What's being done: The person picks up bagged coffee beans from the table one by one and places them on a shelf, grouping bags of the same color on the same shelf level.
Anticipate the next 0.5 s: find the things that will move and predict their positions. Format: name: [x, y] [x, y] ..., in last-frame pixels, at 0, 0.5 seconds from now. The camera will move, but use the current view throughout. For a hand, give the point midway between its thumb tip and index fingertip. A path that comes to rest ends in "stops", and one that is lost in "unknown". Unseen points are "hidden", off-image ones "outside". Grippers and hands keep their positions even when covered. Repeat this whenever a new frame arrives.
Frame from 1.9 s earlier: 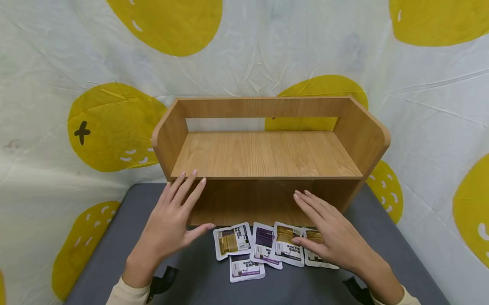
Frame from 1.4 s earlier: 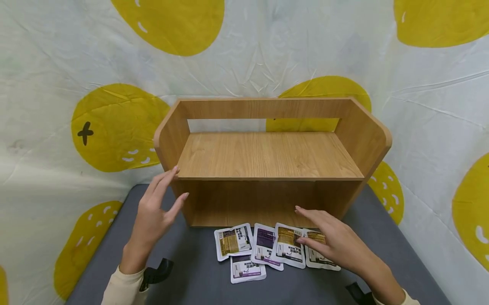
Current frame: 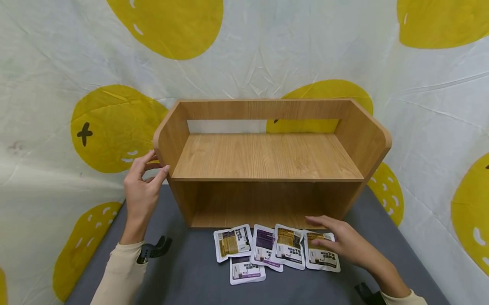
right hand: [313, 233] [324, 234]

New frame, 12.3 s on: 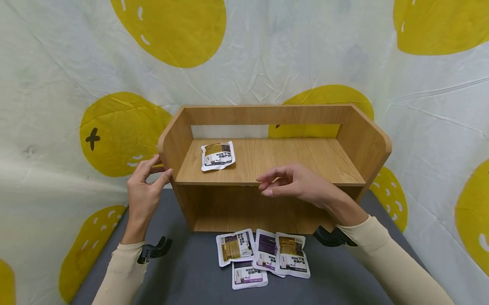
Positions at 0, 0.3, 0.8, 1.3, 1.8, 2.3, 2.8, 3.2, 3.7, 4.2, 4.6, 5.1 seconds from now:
right hand: [267, 189] [275, 201] [289, 211] [297, 221] [305, 231] [307, 236] [305, 241] [299, 245] stops

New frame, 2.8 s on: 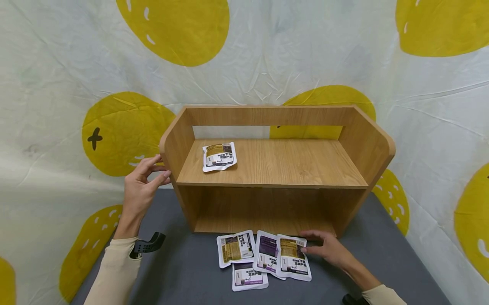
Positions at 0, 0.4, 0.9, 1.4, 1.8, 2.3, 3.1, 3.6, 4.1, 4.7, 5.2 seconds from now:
yellow and white coffee bag: [293, 257] [293, 257] [291, 259] [289, 263] [290, 256] [291, 254] [289, 243] [288, 230] [286, 213] [282, 181] [278, 169]
right hand: [306, 243] [300, 247] [299, 247] [297, 248] [300, 250] [300, 248] [298, 236] [300, 222] [300, 205] [297, 174] [292, 163]

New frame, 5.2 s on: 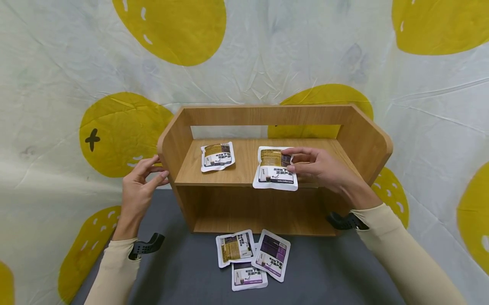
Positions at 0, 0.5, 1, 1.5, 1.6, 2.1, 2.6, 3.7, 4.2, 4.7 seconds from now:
yellow and white coffee bag: [276, 168] [270, 159] [265, 157] stops
right hand: [290, 162] [286, 152] [281, 149] [278, 146] [278, 146] [278, 147] [285, 146] [280, 186] [267, 215] [256, 230]

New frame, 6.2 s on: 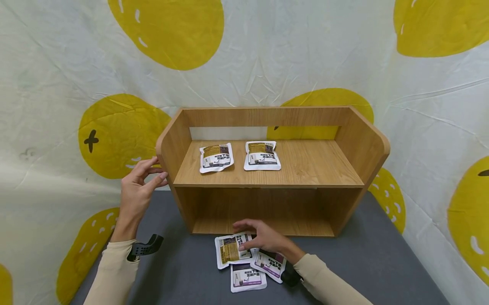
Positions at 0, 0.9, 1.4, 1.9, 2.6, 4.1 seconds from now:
yellow and white coffee bag: [235, 249] [231, 252] [228, 256] [228, 258] [227, 262] [229, 258]
right hand: [241, 238] [238, 244] [236, 247] [235, 246] [235, 256] [236, 246]

